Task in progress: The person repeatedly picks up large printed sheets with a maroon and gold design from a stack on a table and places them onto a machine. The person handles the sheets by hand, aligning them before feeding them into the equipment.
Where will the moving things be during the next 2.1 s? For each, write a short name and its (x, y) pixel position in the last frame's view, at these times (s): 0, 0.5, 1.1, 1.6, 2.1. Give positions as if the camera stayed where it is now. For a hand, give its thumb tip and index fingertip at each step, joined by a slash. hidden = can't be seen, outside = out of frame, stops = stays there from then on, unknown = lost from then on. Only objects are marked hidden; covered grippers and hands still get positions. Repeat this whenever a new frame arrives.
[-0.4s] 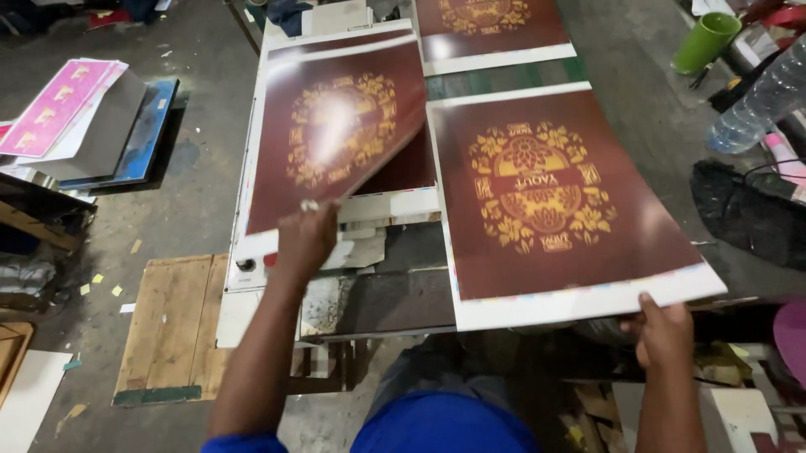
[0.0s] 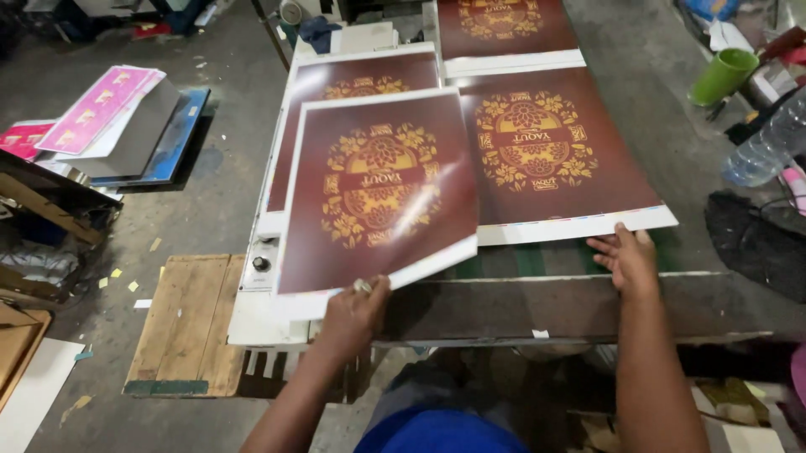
maroon and gold printed sheet: (539, 148) (501, 106) stops
maroon and gold printed sheet: (380, 189) (449, 226) (567, 259) (552, 215) (537, 157)
maroon and gold printed sheet: (359, 82) (359, 82) (359, 82) (365, 138) (354, 132)
left hand: (377, 297)/(381, 282) (488, 355)/(483, 341) (367, 231)/(359, 208) (361, 233)/(349, 211) (344, 211)/(345, 211)
right hand: (617, 225)/(614, 220) (529, 336)/(528, 319) (687, 395)/(696, 376) (652, 319)/(658, 308) (643, 303)/(660, 292)

